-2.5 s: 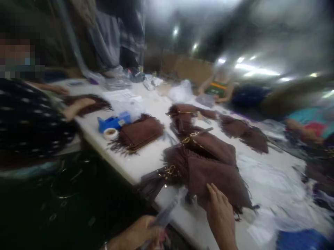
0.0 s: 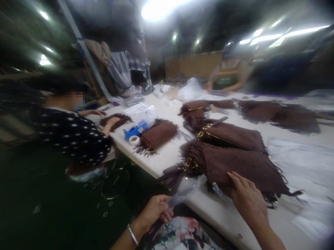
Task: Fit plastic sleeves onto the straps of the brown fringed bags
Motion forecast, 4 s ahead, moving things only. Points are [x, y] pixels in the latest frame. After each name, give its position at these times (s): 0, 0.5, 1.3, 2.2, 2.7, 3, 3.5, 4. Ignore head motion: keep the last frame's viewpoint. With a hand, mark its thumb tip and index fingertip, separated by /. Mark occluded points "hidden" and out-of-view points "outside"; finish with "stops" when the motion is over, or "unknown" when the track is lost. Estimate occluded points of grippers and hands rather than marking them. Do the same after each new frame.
brown fringed bag: hidden hidden hidden hidden hidden [218, 167] [227, 170] [224, 165]
clear plastic sleeve: [184, 193] [188, 197] [198, 200] hidden hidden hidden hidden hidden
left hand: [170, 205]/[174, 202] [181, 194]/[187, 194] [197, 175]/[205, 185] unknown
right hand: [234, 187]/[229, 173] [237, 188]/[229, 173] [239, 188]/[230, 173] [246, 198]/[245, 187] unknown

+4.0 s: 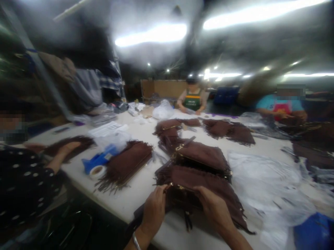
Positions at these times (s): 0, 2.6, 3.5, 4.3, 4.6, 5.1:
clear plastic sleeve: hidden outside outside outside outside [170, 249]
left hand: [162, 197]/[167, 188] outside outside outside outside outside
right hand: [201, 196]/[194, 191] outside outside [189, 248]/outside [186, 238]/outside [177, 243]/[178, 241]

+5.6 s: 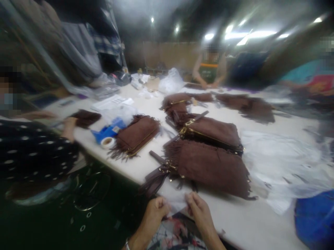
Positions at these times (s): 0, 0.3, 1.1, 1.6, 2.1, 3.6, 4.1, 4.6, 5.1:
clear plastic sleeve: [176, 204] [176, 207] [170, 203] [171, 195] [170, 200] [169, 195] stops
left hand: [173, 204]/[169, 211] [168, 200]/[168, 214] [163, 201]/[160, 203] [167, 202]/[167, 195] [171, 196]/[172, 198] [163, 203]/[165, 204] [162, 202]/[164, 204] [163, 202]/[164, 204] [166, 205]/[167, 207]

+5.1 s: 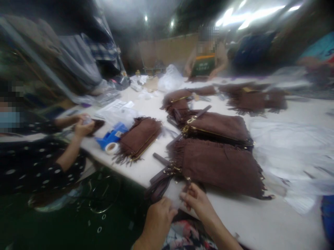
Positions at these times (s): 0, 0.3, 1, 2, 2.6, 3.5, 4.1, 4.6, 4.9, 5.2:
clear plastic sleeve: [176, 199] [176, 200] [184, 210] [189, 194] [188, 193] [189, 195] [189, 197] [188, 197] stops
left hand: [172, 209]/[174, 211] [174, 209]/[174, 212] [184, 195]/[189, 208] [185, 186]/[190, 187] [187, 179]/[188, 183] [187, 180]/[188, 185] [187, 183]/[187, 186] [185, 184]/[189, 186] [185, 183]/[188, 187] [186, 182]/[186, 187]
right hand: [181, 193]/[185, 193] [182, 192]/[185, 193] [190, 190]/[188, 193] [194, 188]/[195, 195] [193, 185]/[192, 189] [192, 188]/[191, 188] [191, 191]/[190, 189] [188, 190]/[187, 188] [191, 191]/[188, 188] [192, 191]/[188, 188]

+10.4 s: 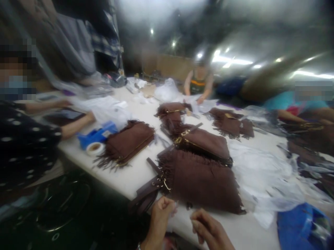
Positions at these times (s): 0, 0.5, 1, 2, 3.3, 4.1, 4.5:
clear plastic sleeve: [174, 219] [172, 219] [174, 219] [175, 221] [177, 226] [180, 229] [178, 232]
left hand: [176, 203]/[175, 206] [176, 204]/[174, 205] [177, 204]/[176, 205] [175, 200]/[175, 207] [177, 205]/[175, 212] [184, 210]/[186, 210] [181, 210]/[184, 215]
right hand: [190, 217]/[189, 223] [182, 206]/[176, 208] [183, 205]/[177, 204] [185, 209]/[179, 200] [180, 214]/[176, 208] [184, 215]/[179, 212] [183, 218]/[182, 212]

